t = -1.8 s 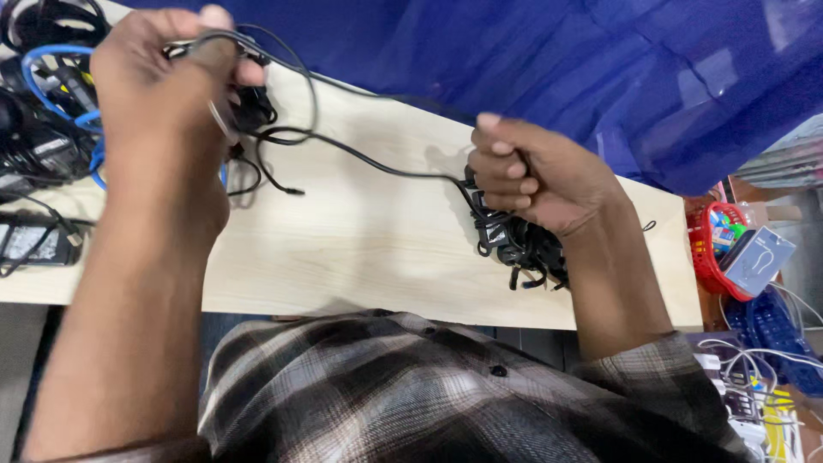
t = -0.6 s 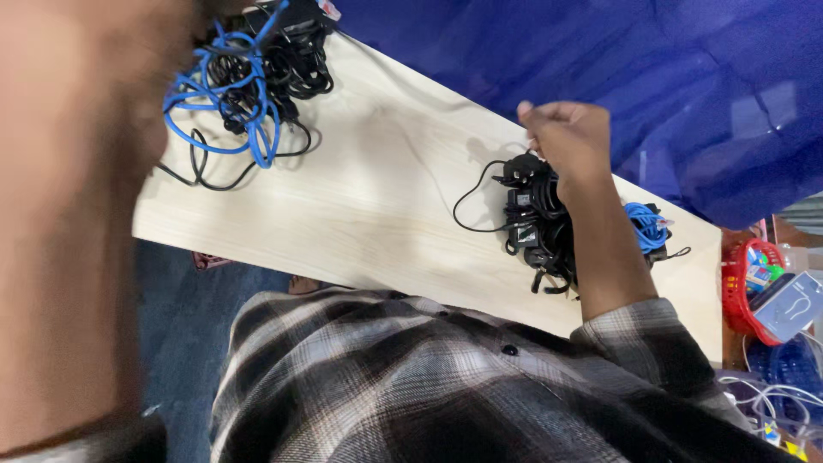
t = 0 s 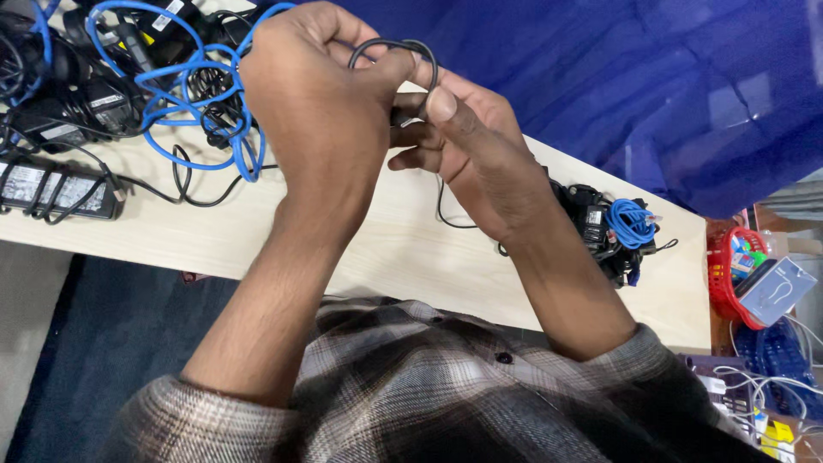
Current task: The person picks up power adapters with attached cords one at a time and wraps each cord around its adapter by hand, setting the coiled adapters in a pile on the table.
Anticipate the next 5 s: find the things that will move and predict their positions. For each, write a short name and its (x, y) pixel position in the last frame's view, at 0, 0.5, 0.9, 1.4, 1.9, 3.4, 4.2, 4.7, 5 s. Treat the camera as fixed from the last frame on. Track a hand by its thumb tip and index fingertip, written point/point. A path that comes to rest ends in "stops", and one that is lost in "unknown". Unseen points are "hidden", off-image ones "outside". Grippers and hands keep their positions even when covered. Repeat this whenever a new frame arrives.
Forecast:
thin black USB cable: (424, 64) (446, 113) (414, 105) (404, 193) (393, 166) (396, 155) (393, 243) (400, 245) (437, 208)
left hand: (402, 46)/(381, 56) (417, 42)/(407, 68) (324, 5)/(310, 41) (369, 108)/(350, 129) (415, 174)/(409, 209) (63, 7)/outside (357, 82)/(381, 108) (397, 163)/(394, 196) (434, 152)/(449, 188)
right hand: (429, 91)/(380, 68) (470, 97)/(469, 104) (536, 68)/(515, 87) (530, 91)/(503, 109) (414, 188)/(417, 168) (475, 165)/(464, 185) (377, 200)/(369, 199) (417, 203)/(420, 205) (455, 147)/(453, 149)

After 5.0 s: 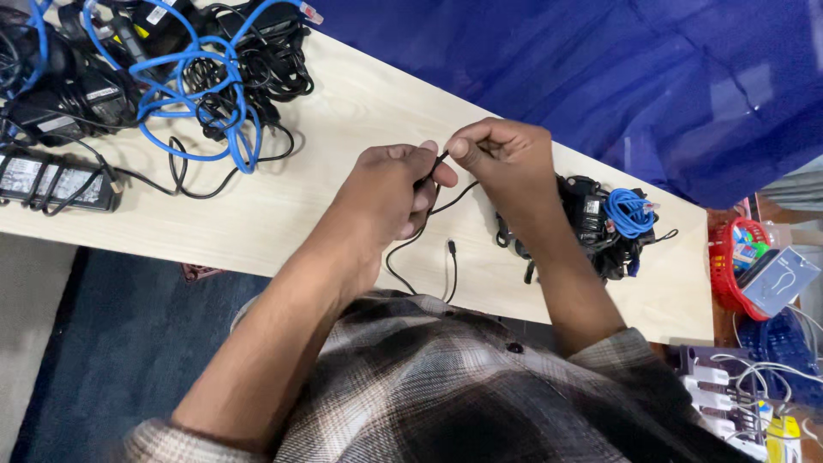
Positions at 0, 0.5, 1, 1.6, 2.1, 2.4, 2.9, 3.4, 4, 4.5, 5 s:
thin black USB cable: (431, 206) (420, 250) (432, 224) (439, 198) (439, 191) (424, 162) (404, 189) (423, 206) (401, 158) (411, 202) (372, 153)
left hand: (426, 150)/(443, 187) (371, 84)/(394, 120) (399, 190)/(388, 220) (423, 165)/(425, 208) (434, 150)/(442, 198) (412, 67)/(435, 105) (417, 95)/(414, 118) (424, 156)/(417, 193) (394, 66)/(411, 113) (407, 187)/(398, 197) (348, 83)/(379, 128)
right hand: (449, 144)/(446, 146) (395, 203)/(377, 196) (408, 218)/(405, 215) (431, 169)/(435, 162) (449, 151)/(444, 145) (441, 145)/(424, 158) (405, 200)/(394, 202) (434, 185)/(426, 178) (415, 160)/(409, 181) (424, 207)/(415, 206) (389, 162)/(376, 177)

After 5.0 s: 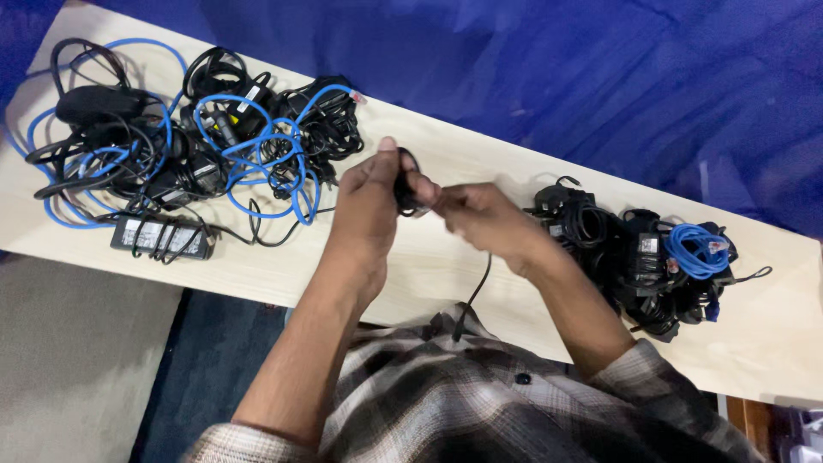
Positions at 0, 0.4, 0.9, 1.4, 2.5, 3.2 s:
thin black USB cable: (411, 193) (439, 235) (458, 233) (448, 211) (436, 221) (434, 206)
left hand: (384, 140)/(413, 172) (433, 213)/(419, 217) (453, 183)/(463, 235) (429, 179)/(442, 219) (421, 184)/(429, 215) (420, 171)/(418, 159)
right hand: (429, 198)/(421, 212) (439, 251)/(441, 251) (465, 196)/(450, 199) (449, 193)/(439, 192) (451, 211)/(441, 211) (432, 208)/(414, 202)

